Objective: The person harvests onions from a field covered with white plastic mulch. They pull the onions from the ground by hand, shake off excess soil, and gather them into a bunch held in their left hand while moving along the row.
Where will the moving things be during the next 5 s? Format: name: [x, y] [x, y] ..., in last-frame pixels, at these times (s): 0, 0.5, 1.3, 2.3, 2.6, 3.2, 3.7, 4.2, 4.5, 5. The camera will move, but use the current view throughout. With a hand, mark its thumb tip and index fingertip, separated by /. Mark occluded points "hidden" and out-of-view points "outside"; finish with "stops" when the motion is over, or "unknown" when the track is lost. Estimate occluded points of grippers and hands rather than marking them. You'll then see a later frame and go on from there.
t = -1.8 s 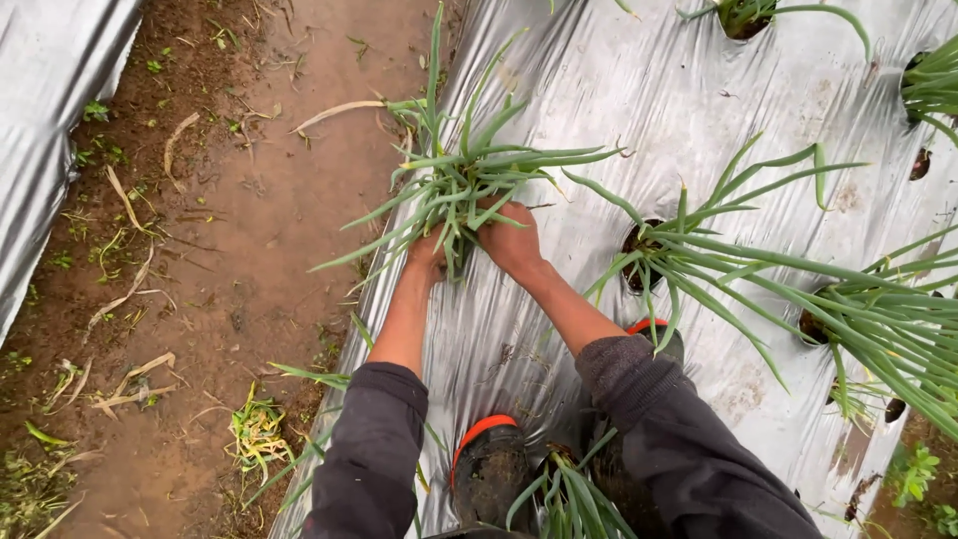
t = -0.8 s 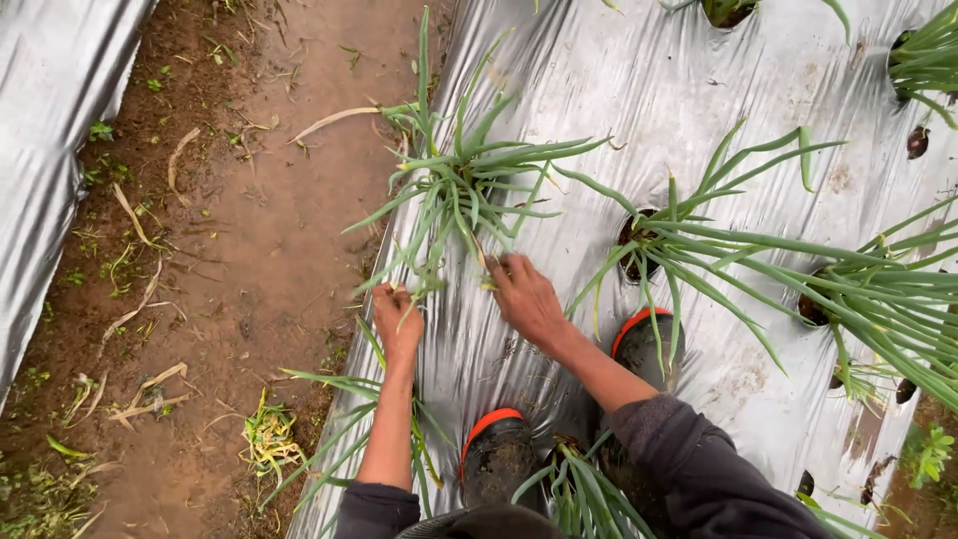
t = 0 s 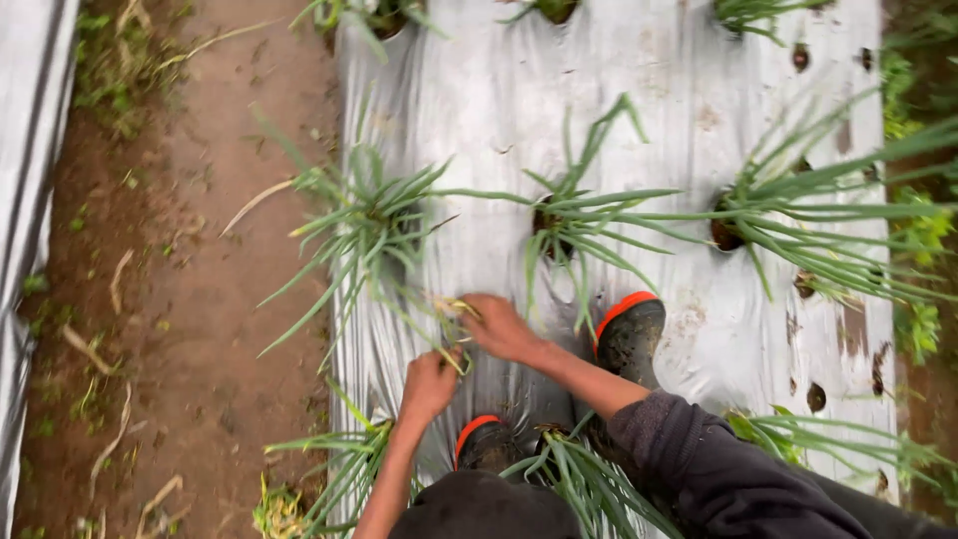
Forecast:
bunch of plucked onion leaves: [457, 311] [486, 173] outside [709, 9] [688, 78] outside outside outside hidden hidden
left hand: [458, 354]/[459, 368] [465, 208]/[483, 185] outside [716, 23]/[710, 23] [721, 34]/[693, 9] outside outside outside outside outside
right hand: [462, 320]/[454, 312] [465, 163]/[457, 166] outside [718, 2]/[703, 26] [689, 46]/[666, 58] outside outside outside outside outside

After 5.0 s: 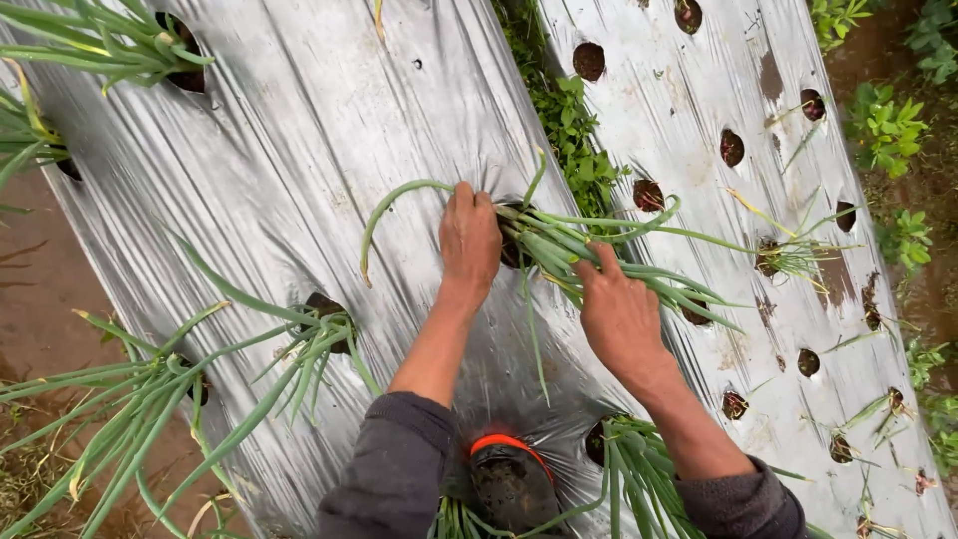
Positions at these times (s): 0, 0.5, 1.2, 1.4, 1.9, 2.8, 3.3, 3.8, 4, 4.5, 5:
bunch of plucked onion leaves: hidden hidden [441, 366] [471, 340] [411, 433] [369, 445] [363, 526] outside outside outside [265, 481]
long curved onion leaf: [404, 189] [370, 195] hidden hidden hidden hidden hidden hidden hidden hidden hidden
left hand: [489, 209]/[482, 215] [452, 209]/[453, 220] [437, 371]/[444, 372] [437, 412]/[438, 393] [385, 444]/[381, 423] [289, 498]/[278, 478] outside outside outside outside [69, 448]/[76, 418]
right hand: [597, 288]/[575, 273] [607, 281]/[584, 263] [454, 331]/[469, 372] [455, 311]/[457, 319] [386, 381]/[381, 397] [335, 432]/[342, 423] outside/[356, 538] outside outside outside [245, 514]/[275, 502]

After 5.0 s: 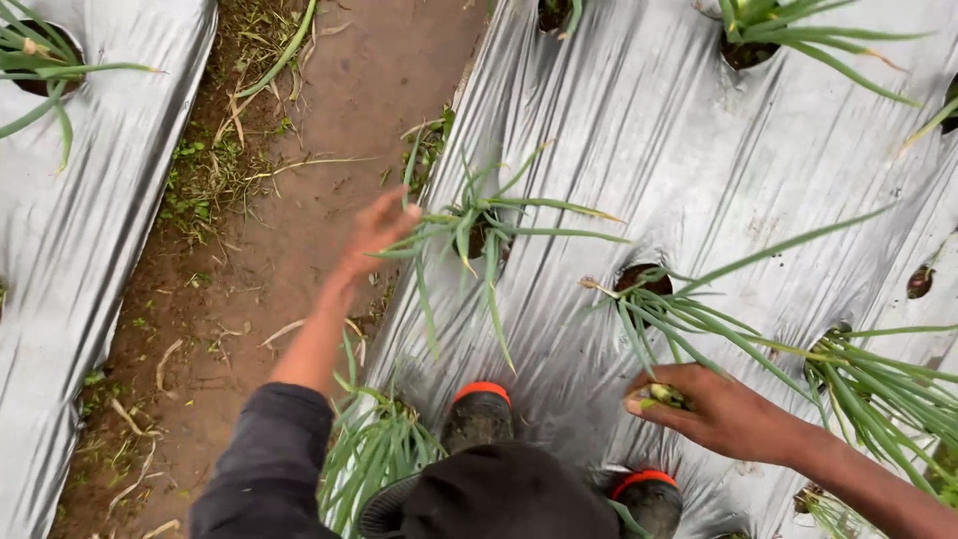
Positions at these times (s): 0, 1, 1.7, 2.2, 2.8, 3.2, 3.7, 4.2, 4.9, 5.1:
bunch of plucked onion leaves: [663, 395] [411, 230] [512, 297] [520, 297] [521, 303] [519, 309] [510, 310] [502, 313] [663, 125] [680, 113]
left hand: [417, 216]/[411, 193] [434, 257]/[422, 236] [421, 243]/[425, 240] [395, 238]/[405, 243] [413, 230]/[418, 228] [404, 216]/[400, 215] [428, 245]/[433, 228] [446, 233]/[438, 246] [509, 20]/[535, 32] [646, 15]/[663, 33]
right hand: [629, 405]/[633, 412] [383, 257]/[368, 239] [452, 294]/[437, 284] [463, 298]/[437, 285] [464, 308]/[468, 313] [465, 312]/[469, 320] [460, 317]/[465, 326] [453, 322]/[467, 332] [632, 122]/[629, 74] [706, 101]/[668, 85]

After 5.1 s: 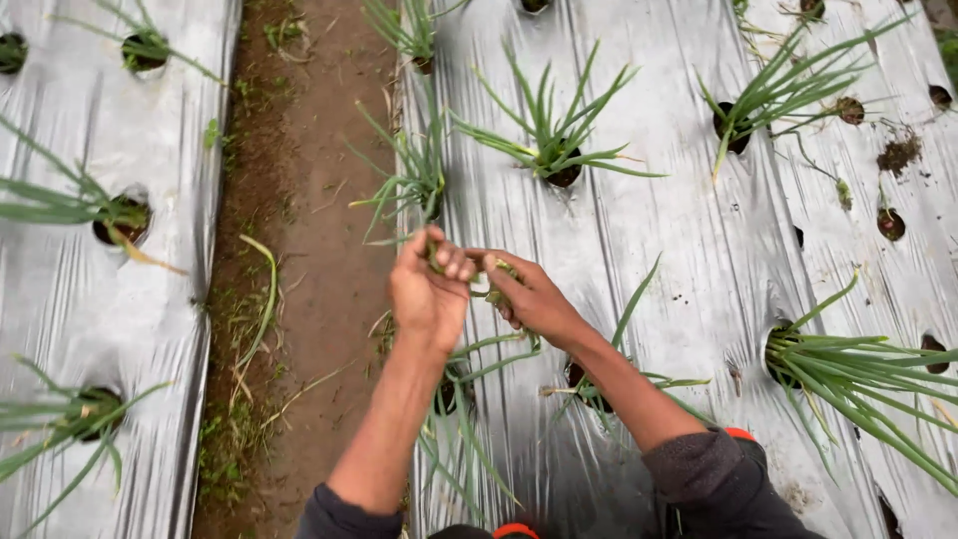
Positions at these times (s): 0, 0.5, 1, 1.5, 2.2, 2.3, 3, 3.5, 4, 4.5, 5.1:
bunch of plucked onion leaves: [482, 274] [506, 261] [663, 87] [695, 102] [677, 152] [667, 171] [633, 220] [678, 154] [705, 141] [728, 130] [649, 174]
left hand: [426, 236]/[440, 241] [482, 225]/[495, 233] [645, 129]/[631, 133] [658, 83]/[680, 92] [642, 135]/[653, 157] [642, 145]/[648, 166] [637, 157]/[636, 191] [701, 147]/[704, 153] [747, 137]/[731, 146] [738, 128]/[726, 136] [693, 161]/[660, 188]
right hand: [489, 263]/[469, 259] [496, 270]/[495, 274] [676, 42]/[649, 80] [740, 39]/[728, 44] [703, 139]/[695, 135] [701, 157]/[690, 158] [810, 184]/[812, 186] [709, 154]/[718, 157] [731, 172]/[731, 164] [732, 170]/[732, 159] [663, 203]/[676, 198]

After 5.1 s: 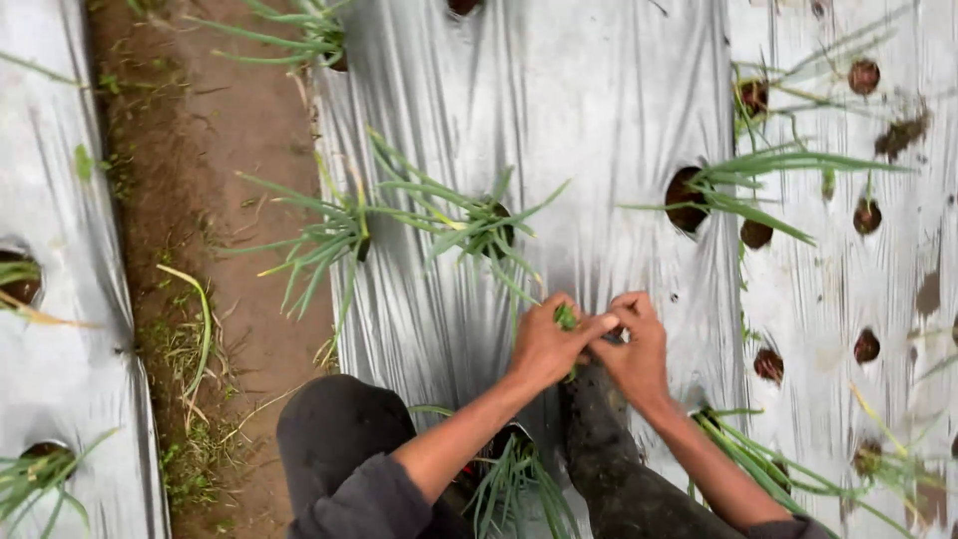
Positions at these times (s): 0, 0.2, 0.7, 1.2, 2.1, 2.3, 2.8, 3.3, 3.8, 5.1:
bunch of plucked onion leaves: [566, 317] [520, 337] [453, 297] [401, 250] hidden hidden hidden hidden hidden hidden
left hand: [611, 319]/[578, 329] [553, 326]/[530, 348] [476, 283]/[480, 323] [401, 238]/[394, 240] [336, 259]/[324, 224] [335, 261]/[325, 226] [332, 263]/[322, 229] [334, 270]/[324, 237] [328, 275]/[317, 239] [331, 280]/[318, 245]
right hand: [586, 326]/[598, 324] [539, 367]/[552, 348] [519, 336]/[514, 329] [432, 296]/[426, 281] [360, 244]/[332, 238] [372, 249]/[356, 239] [388, 241]/[376, 234] [385, 234]/[389, 232] [345, 182]/[344, 182] [367, 208]/[362, 194]

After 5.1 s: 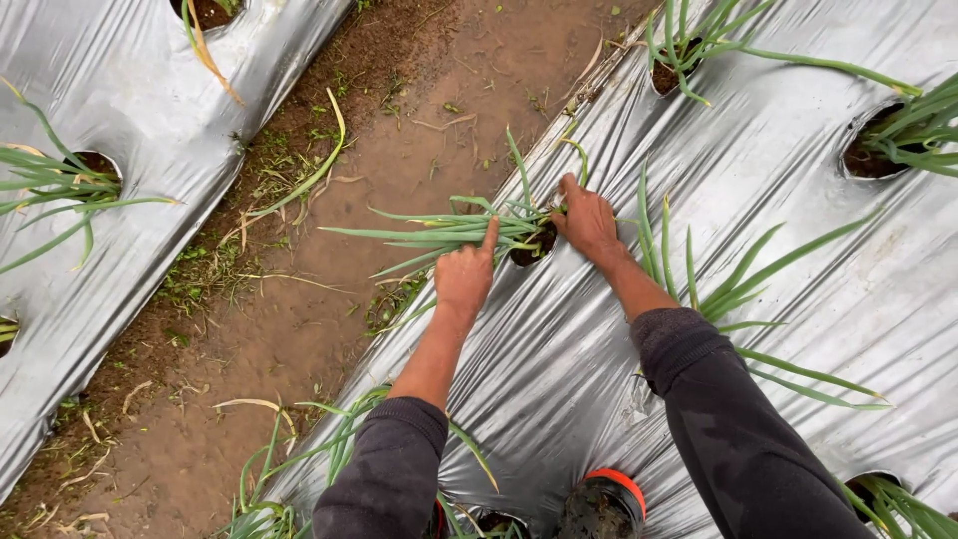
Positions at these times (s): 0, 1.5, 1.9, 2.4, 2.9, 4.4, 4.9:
bunch of plucked onion leaves: hidden [598, 367] [665, 382] [542, 292] [219, 72] [522, 91] [518, 73]
left hand: [477, 260]/[495, 221] [624, 359]/[627, 339] [689, 379]/[680, 341] [570, 289]/[575, 304] [222, 117]/[237, 52] [541, 97]/[511, 85] [531, 80]/[511, 70]
right hand: [552, 218]/[561, 204] [656, 352]/[633, 351] [772, 379]/[694, 329] [605, 414]/[610, 393] [655, 464]/[635, 481] unknown

